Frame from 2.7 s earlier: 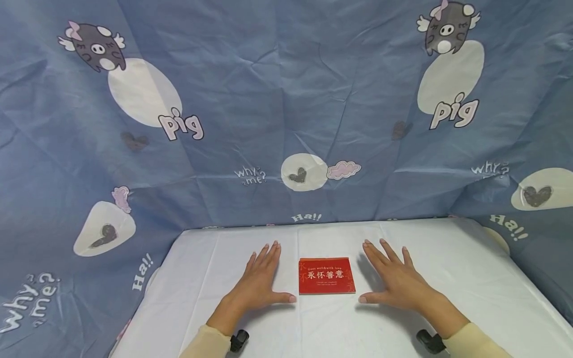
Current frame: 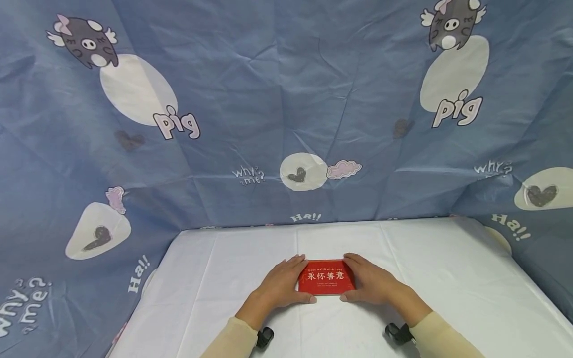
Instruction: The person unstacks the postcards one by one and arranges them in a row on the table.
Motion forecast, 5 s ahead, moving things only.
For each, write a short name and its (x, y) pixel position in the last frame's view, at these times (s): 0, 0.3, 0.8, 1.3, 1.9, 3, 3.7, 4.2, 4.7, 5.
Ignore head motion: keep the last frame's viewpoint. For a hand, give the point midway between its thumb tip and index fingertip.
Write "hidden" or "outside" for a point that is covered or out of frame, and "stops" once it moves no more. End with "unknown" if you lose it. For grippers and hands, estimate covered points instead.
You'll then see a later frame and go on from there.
red postcard with one row of Chinese characters: (326, 276) (326, 277) (327, 278) (326, 277) (324, 272) (305, 253) (286, 242) (281, 239) (275, 239) (274, 240)
left hand: (306, 280) (305, 279) (306, 280) (307, 280) (304, 273) (285, 256) (269, 242) (264, 241) (259, 240) (257, 241)
right hand: (337, 277) (337, 277) (337, 279) (337, 278) (336, 274) (317, 252) (296, 241) (292, 238) (286, 239) (283, 241)

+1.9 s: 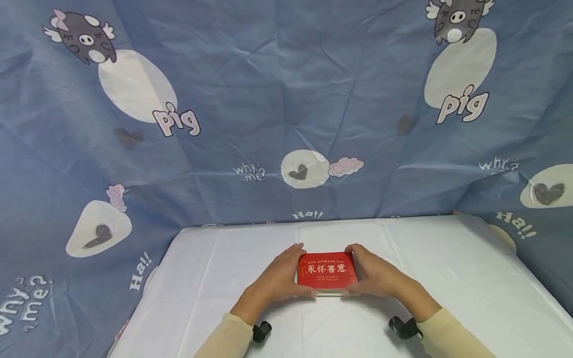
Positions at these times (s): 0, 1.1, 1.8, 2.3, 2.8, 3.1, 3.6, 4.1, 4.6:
red postcard with one row of Chinese characters: (326, 271) (306, 252) (288, 240) (282, 237) (276, 237) stops
left hand: (306, 271) (286, 254) (270, 241) (265, 239) (260, 238) (259, 239) (258, 240) (258, 241) (267, 237)
right hand: (338, 272) (319, 250) (298, 239) (293, 236) (287, 237) (284, 239) (283, 239) (284, 241) (289, 239)

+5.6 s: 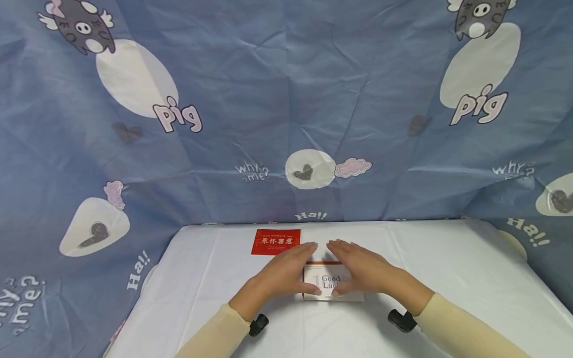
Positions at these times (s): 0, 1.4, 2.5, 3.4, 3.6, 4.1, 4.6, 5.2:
white Good Luck postcard: (331, 281) (333, 281) (336, 278) (337, 259) (336, 253) (333, 241) stops
right hand: (324, 268) (341, 282) (345, 276) (347, 258) (346, 252) (341, 240) stops

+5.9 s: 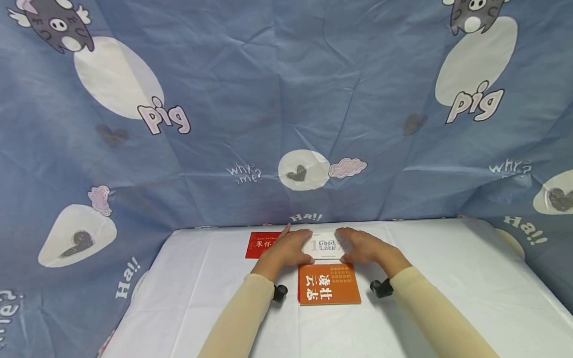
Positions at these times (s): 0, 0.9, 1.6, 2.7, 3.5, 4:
left hand: (306, 246) (305, 242) (317, 265) (307, 284) unknown
right hand: (333, 245) (338, 241) (332, 264) (335, 283) stops

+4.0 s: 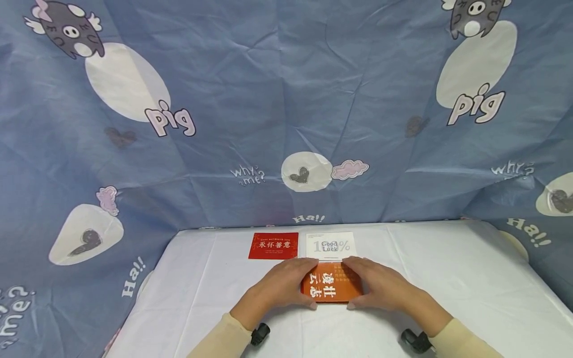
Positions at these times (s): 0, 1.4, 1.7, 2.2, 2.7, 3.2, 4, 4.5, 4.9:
orange postcard with Chinese characters: (330, 281) (361, 268) (373, 260) (388, 253) (397, 249) (396, 243) stops
left hand: (312, 283) (342, 269) (352, 261) (366, 253) (376, 247) stops
right hand: (339, 281) (371, 266) (381, 260) (396, 252) (404, 248) (402, 241) stops

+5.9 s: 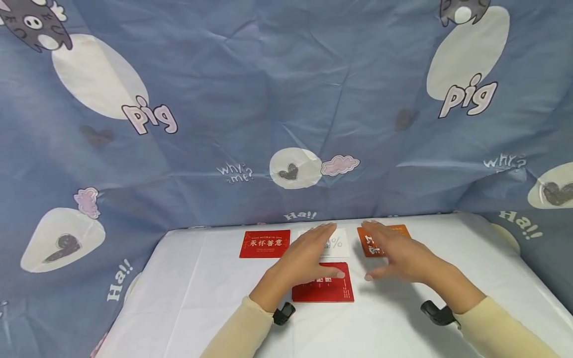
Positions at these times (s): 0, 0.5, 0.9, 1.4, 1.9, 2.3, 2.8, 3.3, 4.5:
red postcard with two columns of Chinese characters: (322, 284) (322, 284) (322, 284) (313, 291) (314, 292) (311, 290) (308, 285) (292, 281) (248, 279)
left hand: (333, 248) (308, 276) (298, 282) (298, 283) (298, 283) (298, 282) (297, 276) (284, 270) (243, 271)
right hand: (357, 250) (336, 280) (332, 283) (333, 284) (333, 284) (333, 284) (332, 277) (320, 270) (276, 274)

